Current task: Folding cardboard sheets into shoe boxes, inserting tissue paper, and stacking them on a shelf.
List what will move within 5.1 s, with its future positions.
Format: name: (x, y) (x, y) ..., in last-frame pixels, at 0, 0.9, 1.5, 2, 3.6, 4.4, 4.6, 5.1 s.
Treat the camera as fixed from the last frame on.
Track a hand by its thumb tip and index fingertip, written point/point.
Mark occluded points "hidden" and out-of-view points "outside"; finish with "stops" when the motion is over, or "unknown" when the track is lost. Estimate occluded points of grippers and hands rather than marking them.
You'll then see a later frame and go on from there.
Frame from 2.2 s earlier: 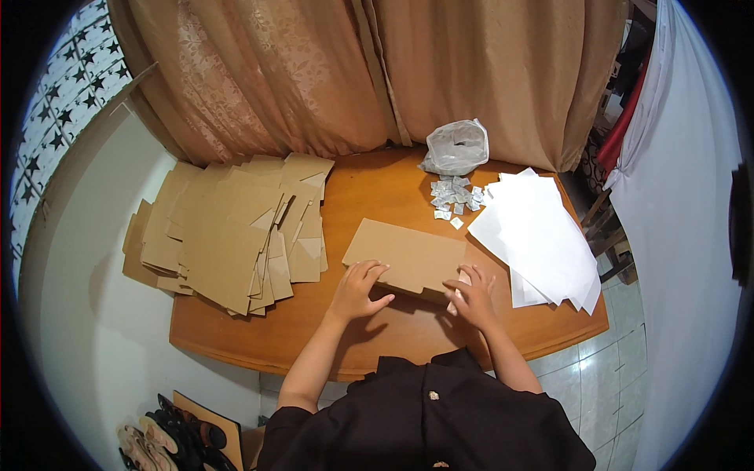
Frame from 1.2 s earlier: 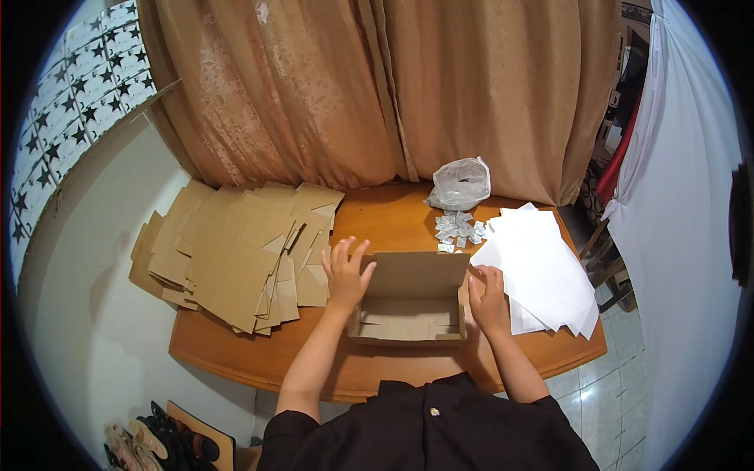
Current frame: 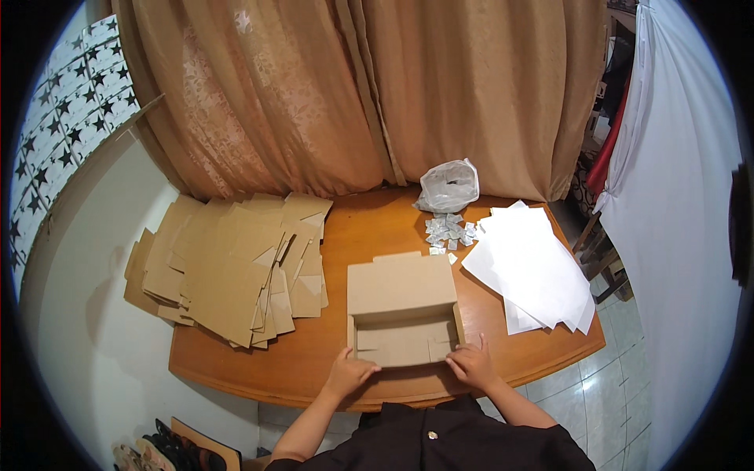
white tissue paper sheet: (523, 265) (523, 265) (517, 269) (466, 306) (413, 334) (407, 330) stops
small silica gel packet: (452, 258) (452, 258) (452, 258) (452, 258) (452, 258) (452, 258) (448, 261) (455, 280)
left hand: (376, 371)/(374, 366) (382, 348)/(382, 343) (368, 365)/(370, 358) (425, 306)/(419, 283) (374, 303)/(368, 274) (424, 351)/(431, 338) (429, 348)/(433, 337) (404, 388)/(405, 373)
right hand: (451, 362)/(450, 355) (479, 323)/(485, 313) (484, 295)/(481, 287) (503, 322)/(517, 293) (476, 315)/(471, 308) (463, 286)/(467, 270) (450, 275)/(451, 262) (458, 288)/(458, 285)

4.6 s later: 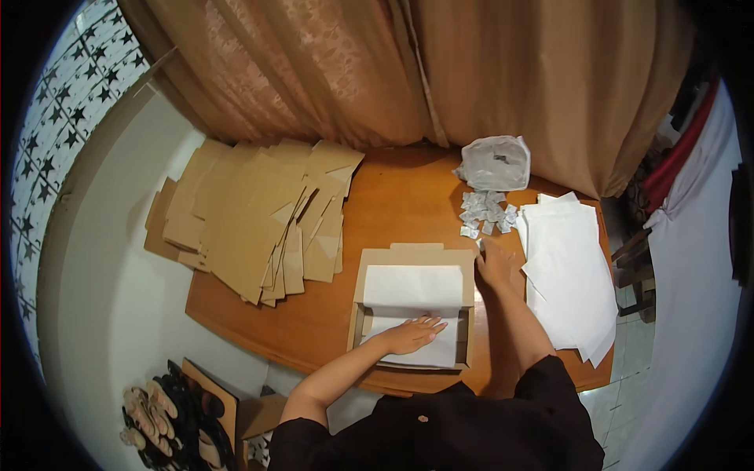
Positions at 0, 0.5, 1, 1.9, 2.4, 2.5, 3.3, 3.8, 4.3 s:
white tissue paper sheet: (411, 314) (413, 323) (417, 330) (414, 332) (422, 339) (421, 339) (405, 337) stops
small silica gel packet: (479, 245) (481, 271) (487, 305) (417, 339) (432, 338) hidden hidden hidden hidden
left hand: (435, 338)/(443, 326) (396, 377)/(403, 359) (407, 347)/(407, 344) (402, 359)/(403, 355) (411, 341)/(410, 336) (412, 337)/(410, 331) (380, 354)/(382, 342) (393, 336)/(404, 304) (384, 355)/(386, 346)
right hand: (478, 260)/(483, 245) (483, 278)/(484, 274) (487, 309)/(494, 300) (428, 341)/(419, 339) (446, 342)/(433, 337) (455, 344)/(441, 338) (436, 339)/(435, 336) (430, 347)/(428, 343) (424, 345)/(414, 330)

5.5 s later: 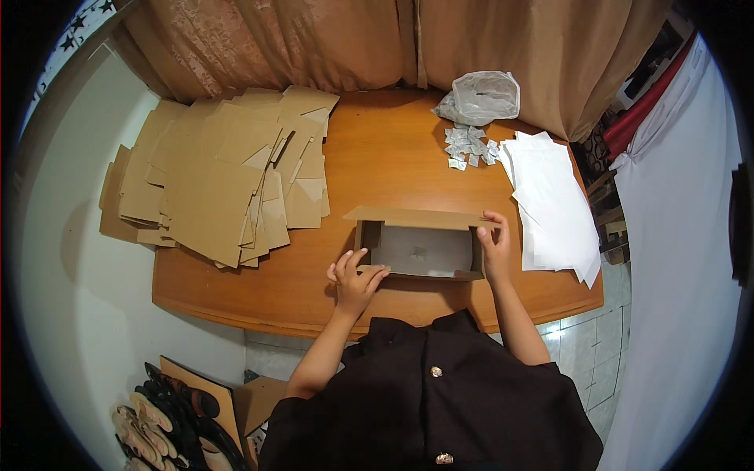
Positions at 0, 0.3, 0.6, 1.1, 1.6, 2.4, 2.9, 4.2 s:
brown cardboard shoe box: (419, 244) (420, 240) (414, 241) (416, 241) (419, 240) (423, 241) (411, 241) (345, 465)
left hand: (385, 276)/(377, 266) (375, 270)/(340, 245) (373, 267)/(342, 241) (381, 269)/(358, 255) (386, 267)/(362, 247) (390, 277)/(383, 262) (376, 256)/(361, 243) outside
right hand: (478, 230)/(484, 215) (462, 261)/(482, 238) (448, 278)/(473, 249) (446, 283)/(465, 256) (446, 280)/(463, 256) (463, 279)/(466, 263) (462, 240)/(465, 235) outside/(403, 450)

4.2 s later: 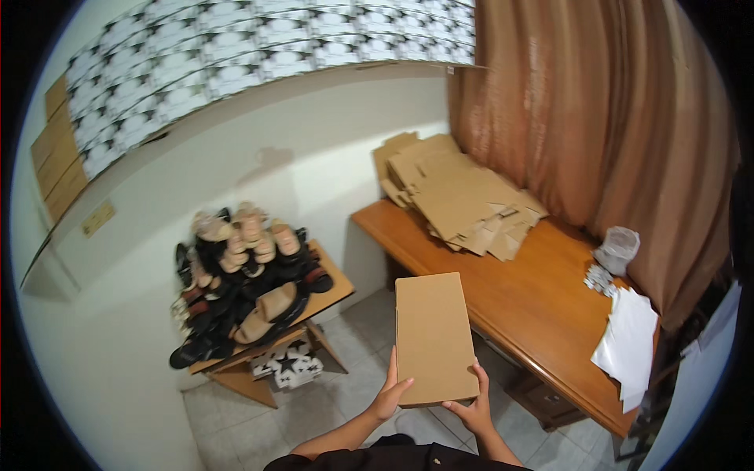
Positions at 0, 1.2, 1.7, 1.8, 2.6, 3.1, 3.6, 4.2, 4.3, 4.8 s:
right hand: (441, 406)/(473, 366) (46, 277)/(32, 249) unknown

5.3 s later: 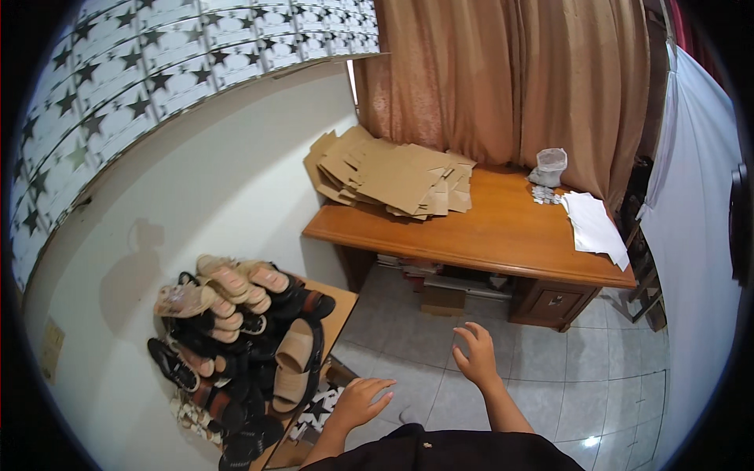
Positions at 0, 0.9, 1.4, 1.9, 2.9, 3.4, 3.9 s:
brown cardboard shoe box blank: (401, 177) (401, 177) (402, 175) (431, 148) (481, 184) (507, 196) (494, 226)
left hand: (390, 396)/(391, 383) (416, 247)/(413, 229) (400, 227)/(402, 217) (410, 166)/(407, 175) (440, 171)/(443, 179) (464, 178)/(468, 185) (450, 206)/(462, 213)
right hand: (456, 348)/(458, 332) (448, 266)/(454, 257) (441, 236)/(442, 226) (455, 211)/(459, 207) (529, 226)/(536, 225) (547, 227)/(536, 225) (537, 227)/(528, 231)

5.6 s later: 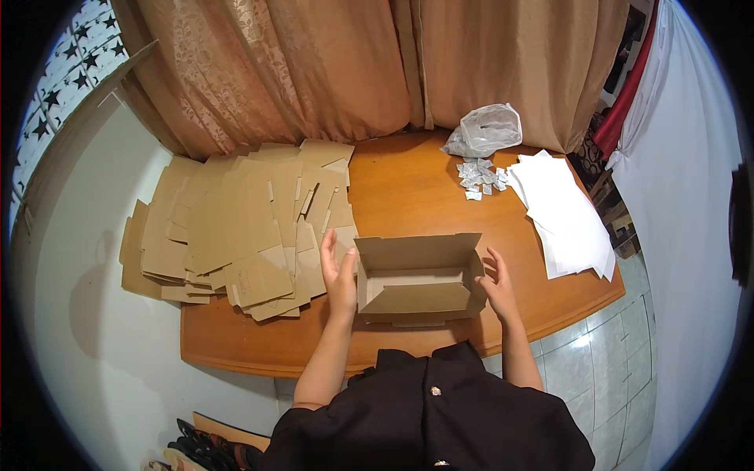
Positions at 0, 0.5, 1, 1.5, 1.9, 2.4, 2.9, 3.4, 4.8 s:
brown cardboard shoe box blank: (417, 280) (420, 279) (423, 278) (416, 291) (411, 298) (409, 288) (413, 292) (413, 288) (457, 263)
left hand: (353, 250)/(339, 233) (416, 286)/(393, 230) (422, 297)/(400, 230) (404, 313)/(400, 280) (403, 317)/(403, 296) (333, 278)/(315, 260) (380, 292)/(355, 262) (377, 299)/(357, 272) (462, 309)/(469, 276)
right hand: (478, 279)/(489, 250) (495, 277)/(496, 258) (501, 276)/(502, 263) (503, 272)/(499, 264) (454, 287)/(459, 263) (466, 305)/(470, 290) (440, 329)/(444, 316) (447, 306)/(446, 296) (526, 275)/(532, 244)

